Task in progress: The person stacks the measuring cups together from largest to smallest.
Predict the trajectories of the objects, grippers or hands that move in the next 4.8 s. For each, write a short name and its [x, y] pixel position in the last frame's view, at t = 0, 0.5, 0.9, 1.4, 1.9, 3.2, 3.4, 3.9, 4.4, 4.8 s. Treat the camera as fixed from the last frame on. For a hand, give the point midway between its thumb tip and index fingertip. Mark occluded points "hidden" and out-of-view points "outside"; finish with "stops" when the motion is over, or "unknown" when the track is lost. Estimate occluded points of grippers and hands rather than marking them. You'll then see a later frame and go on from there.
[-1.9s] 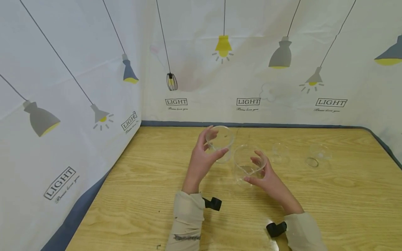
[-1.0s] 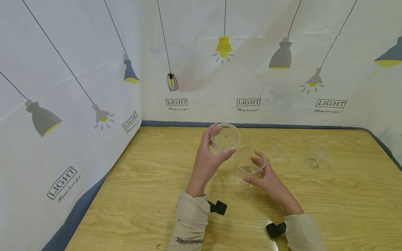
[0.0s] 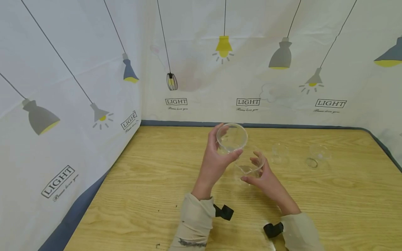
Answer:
medium clear glass measuring cup: [231, 142] [236, 142] [238, 143] [244, 146] [245, 147] [248, 150] stops
left hand: [232, 136] [235, 137] [239, 138] [245, 140] [246, 141] [248, 144] stops

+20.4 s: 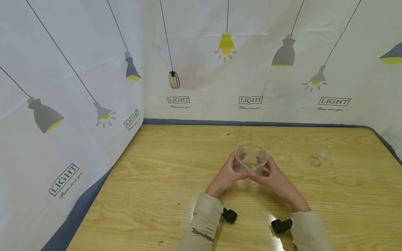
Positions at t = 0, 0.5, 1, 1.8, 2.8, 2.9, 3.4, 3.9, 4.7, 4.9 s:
right hand: [253, 160] [257, 163] [266, 160] [293, 151] [318, 138] [323, 136] [343, 139] [340, 142] [328, 147] [328, 147]

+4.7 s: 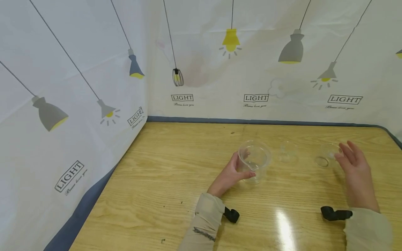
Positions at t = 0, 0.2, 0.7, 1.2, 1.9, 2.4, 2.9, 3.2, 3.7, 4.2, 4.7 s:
right hand: [337, 147] [337, 148] [334, 148] [331, 149] [327, 149] [328, 151] [326, 151] [324, 152] [323, 152] [322, 152] [326, 150]

